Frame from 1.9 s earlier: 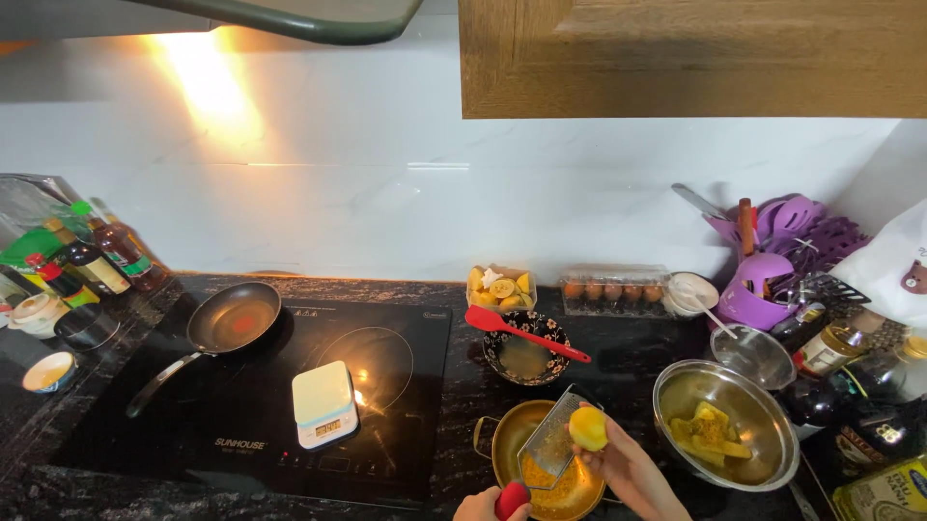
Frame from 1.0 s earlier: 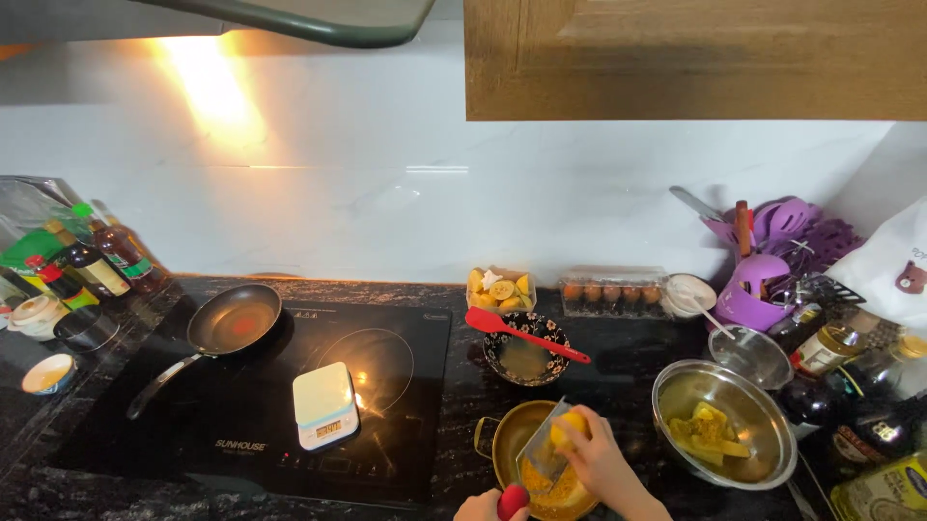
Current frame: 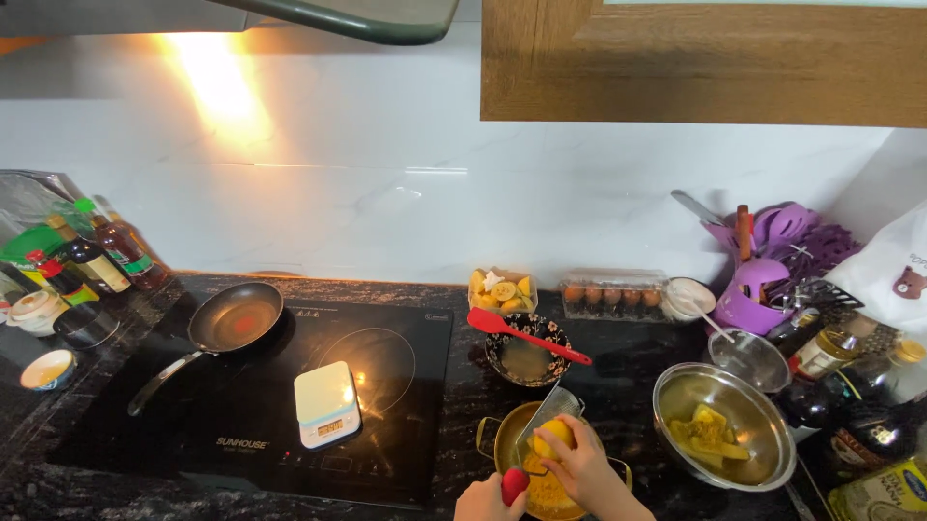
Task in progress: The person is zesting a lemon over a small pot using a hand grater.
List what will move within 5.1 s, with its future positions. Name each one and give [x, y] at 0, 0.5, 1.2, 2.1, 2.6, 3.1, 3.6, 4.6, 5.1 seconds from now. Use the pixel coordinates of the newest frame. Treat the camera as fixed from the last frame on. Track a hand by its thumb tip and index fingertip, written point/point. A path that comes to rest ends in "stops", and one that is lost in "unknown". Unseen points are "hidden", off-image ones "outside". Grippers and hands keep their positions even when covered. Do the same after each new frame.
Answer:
yellow lemon: [552, 439] [560, 448] [586, 427] [558, 449] [577, 433] [591, 428] [577, 428] [586, 431] [589, 435]
right hand: [546, 462]/[541, 429] [549, 462]/[544, 430] [601, 413]/[583, 404] [552, 472]/[558, 423] [562, 450]/[578, 409] [617, 416]/[587, 406] [565, 450]/[579, 408] [593, 430]/[590, 408] [585, 450]/[588, 411]

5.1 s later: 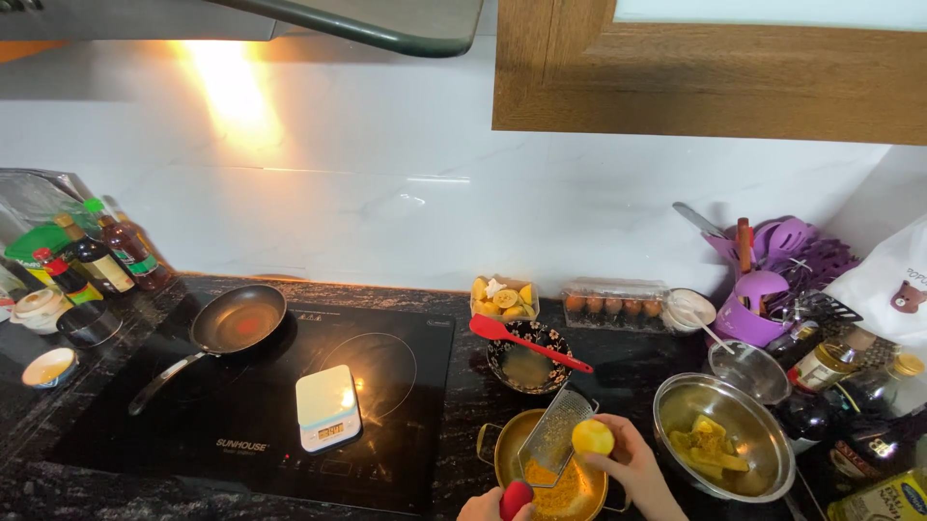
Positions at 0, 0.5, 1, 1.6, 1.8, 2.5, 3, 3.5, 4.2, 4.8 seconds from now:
yellow lemon: [592, 440] [558, 449] [588, 425] [562, 459] [556, 471] [583, 435] [580, 439] [584, 444] [596, 438] [565, 451]
metal hand grater with red handle: [552, 443] [547, 443] [543, 458] [552, 449] [554, 451] [547, 455] [548, 446] [551, 469] [541, 457] [545, 454]
left hand: [529, 511]/[507, 501] [528, 513]/[508, 503] [523, 512]/[499, 507] [532, 514]/[509, 509] [531, 517]/[511, 505] [527, 515]/[504, 511] [528, 510]/[505, 504] [519, 518]/[508, 516] [519, 520]/[495, 520] outside/[501, 520]
right hand: [589, 455]/[591, 417] [550, 467]/[557, 417] [595, 421]/[591, 405] [554, 483]/[557, 439] [549, 495]/[550, 447] [591, 438]/[587, 414] [578, 456]/[585, 420] [569, 466]/[579, 427] [619, 427]/[594, 417] [556, 480]/[555, 436]

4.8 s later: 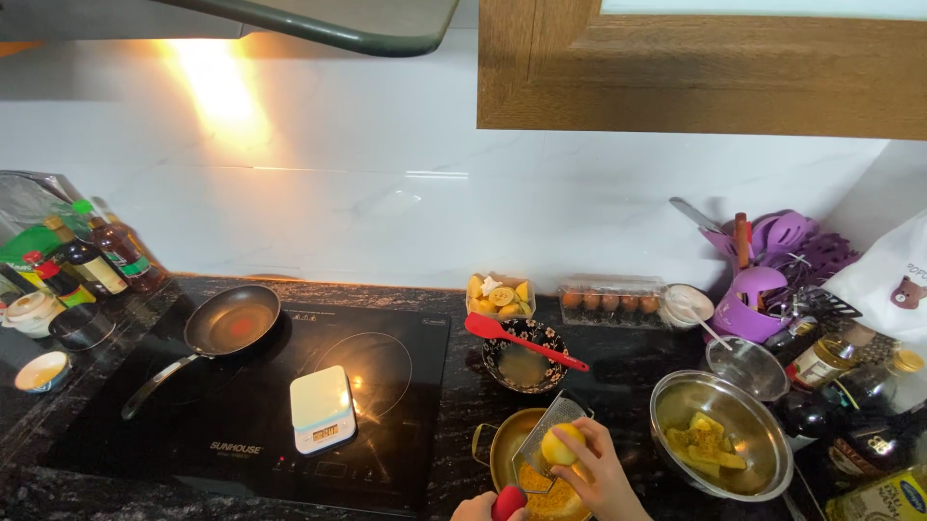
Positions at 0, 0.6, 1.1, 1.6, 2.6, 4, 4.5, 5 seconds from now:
yellow lemon: [562, 444] [559, 454] [583, 435] [564, 433] [584, 428] [586, 436] [562, 450] [579, 438]
right hand: [553, 473]/[552, 430] [549, 477]/[548, 447] [601, 428]/[575, 409] [558, 458]/[552, 422] [581, 450]/[587, 413] [597, 442]/[589, 415] [562, 475]/[567, 434] [575, 459]/[576, 434]

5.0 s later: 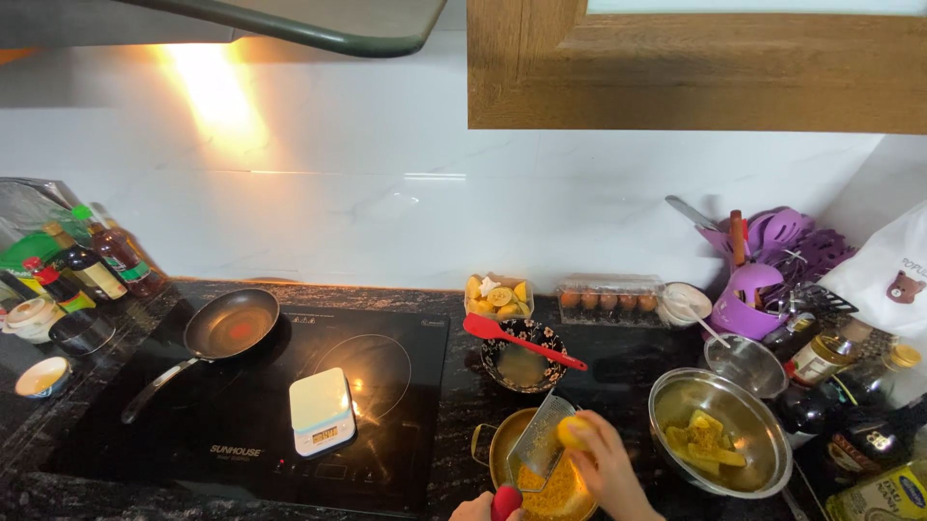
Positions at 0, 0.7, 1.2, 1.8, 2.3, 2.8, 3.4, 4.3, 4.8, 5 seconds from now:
yellow lemon: [575, 433] [599, 426] [555, 446] [597, 417] [575, 435] [558, 454] [569, 439] [567, 446] [569, 440] [571, 438]
right hand: [572, 454]/[572, 428] [627, 415]/[601, 404] [552, 473]/[547, 439] [602, 424]/[610, 389] [574, 454]/[582, 437] [552, 474]/[553, 427] [571, 453]/[571, 423] [558, 475]/[562, 420] [574, 448]/[575, 423] [576, 449]/[585, 423]

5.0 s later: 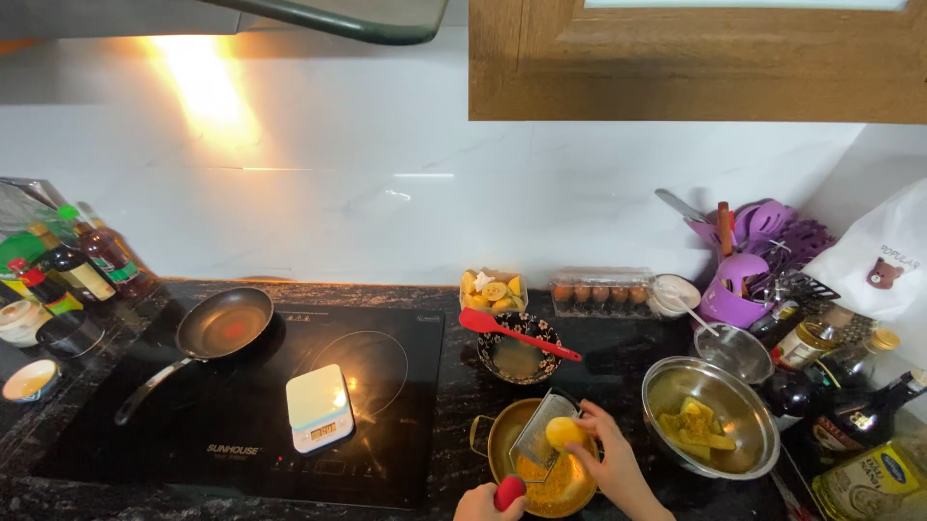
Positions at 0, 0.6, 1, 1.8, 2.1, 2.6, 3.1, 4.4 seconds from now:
yellow lemon: [565, 434] [582, 428] [564, 444] [565, 427] [582, 417] [595, 424] [548, 441] [574, 429]
right hand: [570, 445]/[579, 419] [575, 446]/[586, 406] [556, 471]/[555, 417] [556, 448]/[561, 403] [574, 435]/[581, 394] [621, 419]/[590, 399] [547, 465]/[552, 422] [565, 447]/[572, 405]

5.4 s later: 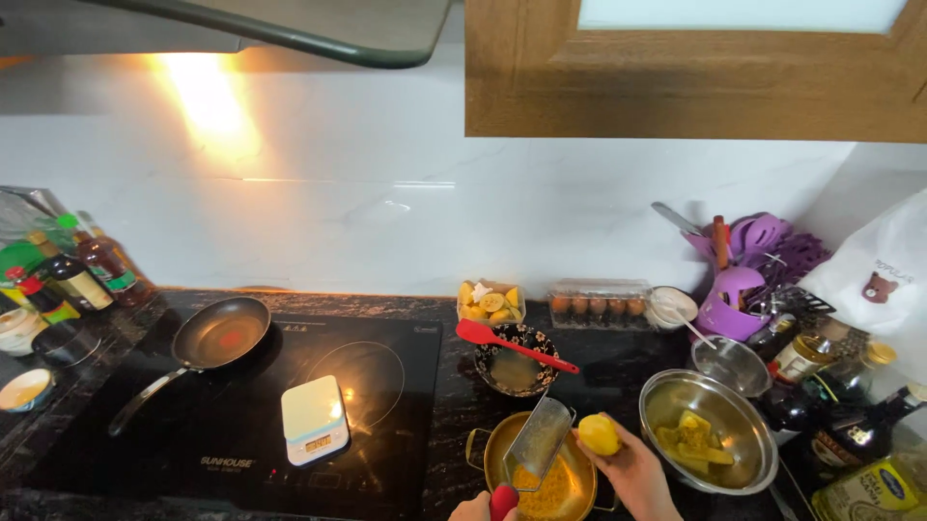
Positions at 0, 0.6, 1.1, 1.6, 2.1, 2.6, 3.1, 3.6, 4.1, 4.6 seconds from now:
yellow lemon: [598, 434] [557, 445] [587, 413] [604, 427] [546, 462] [548, 468] [571, 455] [575, 458] [583, 466] [551, 471]
metal hand grater with red handle: [535, 447] hidden hidden [531, 445] [547, 450] [546, 454] [544, 463] [539, 460] [552, 454] [550, 453]
right hand: [620, 425]/[600, 414] [547, 469]/[558, 425] [571, 426]/[585, 392] [631, 416]/[597, 403] [535, 489]/[536, 442] [534, 489]/[540, 447] [557, 473]/[566, 432] [602, 451]/[575, 432] [600, 446]/[596, 450] [542, 464]/[567, 451]

